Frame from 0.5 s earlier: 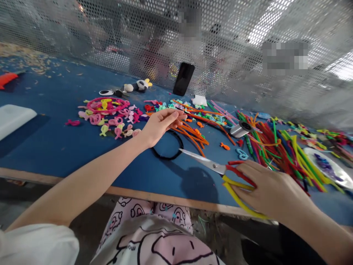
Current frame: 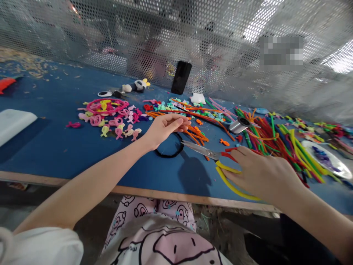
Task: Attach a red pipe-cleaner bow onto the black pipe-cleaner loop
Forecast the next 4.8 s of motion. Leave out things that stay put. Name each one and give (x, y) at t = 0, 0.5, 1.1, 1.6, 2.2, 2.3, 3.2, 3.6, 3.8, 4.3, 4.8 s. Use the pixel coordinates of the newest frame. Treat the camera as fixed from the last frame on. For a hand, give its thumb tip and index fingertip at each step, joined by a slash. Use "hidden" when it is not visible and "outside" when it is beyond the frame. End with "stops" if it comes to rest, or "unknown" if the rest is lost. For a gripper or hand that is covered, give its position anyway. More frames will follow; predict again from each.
black pipe-cleaner loop: (169, 144) (169, 144) (169, 144) (169, 144) (169, 144) (169, 144) (169, 144) (165, 142) (159, 136) stops
scissors with red and yellow handles: (218, 158) (217, 157) (215, 158) (215, 158) (238, 144) (236, 143) (282, 115) (294, 121) (285, 121) (265, 123) (242, 127)
left hand: (185, 119)/(188, 121) (184, 119)/(187, 121) (184, 120)/(187, 121) (183, 120)/(187, 120) (184, 120)/(186, 121) (183, 121)/(186, 122) (182, 128)/(182, 132) (163, 115)/(163, 119) (151, 108)/(152, 108) (164, 116)/(175, 106) (211, 133)/(208, 127)
right hand: (225, 165)/(232, 156) (221, 165)/(229, 156) (220, 164)/(228, 157) (221, 165)/(230, 157) (228, 151)/(235, 157) (225, 149)/(230, 156) (257, 114)/(248, 110) (267, 117)/(258, 114) (261, 117)/(253, 114) (242, 125)/(235, 117) (221, 136)/(213, 129)

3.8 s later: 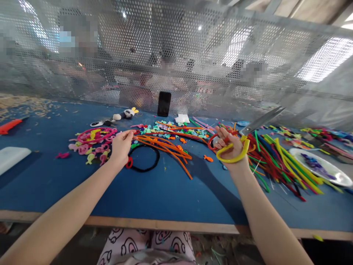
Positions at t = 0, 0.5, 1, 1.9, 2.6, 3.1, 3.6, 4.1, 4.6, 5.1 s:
black pipe-cleaner loop: (144, 158) (141, 156) (141, 156) (141, 156) (141, 156) (141, 156) (141, 156) (141, 156) (139, 152) (133, 143)
scissors with red and yellow handles: (242, 135) (225, 139) (209, 144) (223, 160) (212, 158) (207, 157) (199, 149) stops
left hand: (133, 133)/(136, 132) (142, 140)/(151, 130) (188, 150)/(186, 145) (182, 149)/(183, 150) (184, 151)/(184, 153) (184, 145)/(185, 145) (178, 126)/(180, 125) (156, 135)/(157, 140) (152, 160)/(150, 161) (144, 146)/(149, 143)
right hand: (226, 133)/(221, 130) (210, 141)/(205, 135) (194, 153)/(188, 147) (223, 157)/(223, 180) unknown

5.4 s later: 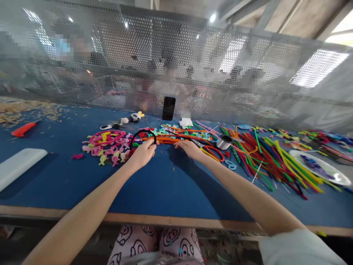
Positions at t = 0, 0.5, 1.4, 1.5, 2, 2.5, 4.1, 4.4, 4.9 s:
black pipe-cleaner loop: (143, 141) (150, 140) (154, 138) (160, 140) (173, 150) (193, 146) (195, 148) (194, 148) (193, 142)
red pipe-cleaner bow: (135, 154) (134, 149) (140, 140) (144, 137) (156, 152) (186, 149) (189, 154) (188, 154) (185, 147)
bunch of orange pipe cleaners: (172, 140) (176, 135) (180, 136) stops
pink pipe-cleaner hoop with hanging ornaments: (108, 145) (108, 145) (108, 145) (108, 145) (108, 145) (111, 145) hidden (107, 133) (103, 137)
left hand: (155, 146)/(159, 146) (159, 154)/(163, 154) (160, 152)/(162, 154) (162, 156)/(165, 156) (167, 168)/(173, 166) (124, 137)/(123, 133) unknown
right hand: (177, 142)/(176, 149) (198, 140)/(203, 138) (202, 194)/(205, 198) (202, 179)/(203, 183) (186, 158)/(186, 161) (199, 148)/(199, 151) (199, 149)/(197, 152) (198, 150)/(197, 153) (202, 148)/(200, 149)

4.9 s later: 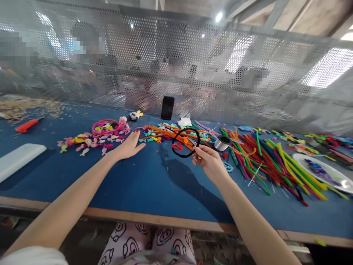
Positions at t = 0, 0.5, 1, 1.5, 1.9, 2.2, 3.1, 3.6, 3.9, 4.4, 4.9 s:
black pipe-cleaner loop: (186, 142) (180, 140) (172, 140) (181, 149) (181, 149) (165, 148) (160, 160) (162, 162) (160, 155) (163, 150) (155, 160)
red pipe-cleaner bow: (177, 146) (170, 144) (166, 148) (178, 162) (185, 162) (186, 149) (171, 163) (171, 161) (182, 137) (171, 129) (159, 138)
left hand: (144, 143)/(140, 132) (169, 145)/(171, 142) (165, 144)/(167, 146) (168, 150)/(171, 153) (167, 150)/(171, 151) (165, 149)/(170, 147) (167, 151)/(170, 148) (166, 150)/(170, 148) (164, 147)/(168, 143) (149, 133)/(153, 131) (159, 140)/(163, 143)
right hand: (196, 148)/(194, 150) (192, 150)/(190, 151) (192, 149)/(193, 147) (178, 159)/(176, 155) (183, 156)/(182, 151) (188, 153)/(187, 151) (171, 168)/(170, 157) (172, 164)/(174, 162) (182, 141)/(185, 139) (173, 128)/(171, 128) (168, 131)/(163, 129)

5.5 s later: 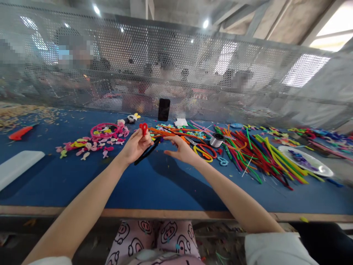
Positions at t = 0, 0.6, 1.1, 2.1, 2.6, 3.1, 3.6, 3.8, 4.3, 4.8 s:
black pipe-cleaner loop: (147, 152) (143, 148) (146, 152) (143, 153) (142, 156) (143, 164) (143, 161) (142, 156) stops
red pipe-cleaner bow: (144, 129) (142, 129) (149, 138) (149, 141) (146, 140) (147, 143) (145, 141) (141, 136) (134, 136) (136, 149)
left hand: (145, 128)/(146, 135) (145, 130)/(144, 134) (158, 149)/(149, 141) (157, 153)/(151, 143) (154, 144)/(144, 145) (158, 144)/(148, 153) (156, 141)/(155, 148) (151, 135)/(150, 135) (139, 135)/(136, 132) (133, 137)/(131, 132)
right hand: (164, 152)/(163, 138) (157, 143)/(157, 147) (165, 144)/(163, 146) (243, 152)/(242, 153) (212, 140)/(212, 143) (194, 123)/(193, 122) (208, 137)/(205, 137) unknown

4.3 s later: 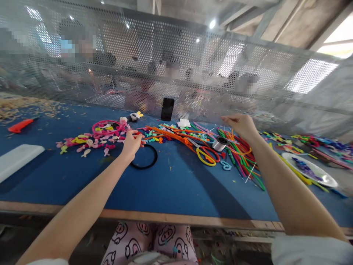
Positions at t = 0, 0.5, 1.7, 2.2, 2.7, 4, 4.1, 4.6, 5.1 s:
black pipe-cleaner loop: (143, 156) (143, 156) (143, 156) (143, 156) (143, 156) (156, 124) (154, 122) (157, 123) (170, 133)
red pipe-cleaner bow: (137, 135) (138, 149) (138, 149) (138, 149) hidden (164, 137) (163, 136) (166, 140) (170, 144)
left hand: (141, 134)/(138, 131) (135, 136)/(133, 130) (166, 150)/(166, 151) (170, 161)/(170, 161) (148, 147)/(147, 151) (149, 132)/(151, 129) (146, 130)/(148, 126) (148, 130)/(147, 129) (161, 141)/(163, 144)
right hand: (223, 119)/(221, 119) (255, 85)/(250, 86) (191, 147)/(188, 140) (174, 162)/(173, 166) (185, 148)/(183, 150) (188, 146)/(184, 149) (188, 146)/(184, 149) (190, 145)/(187, 148) (187, 147)/(185, 152)

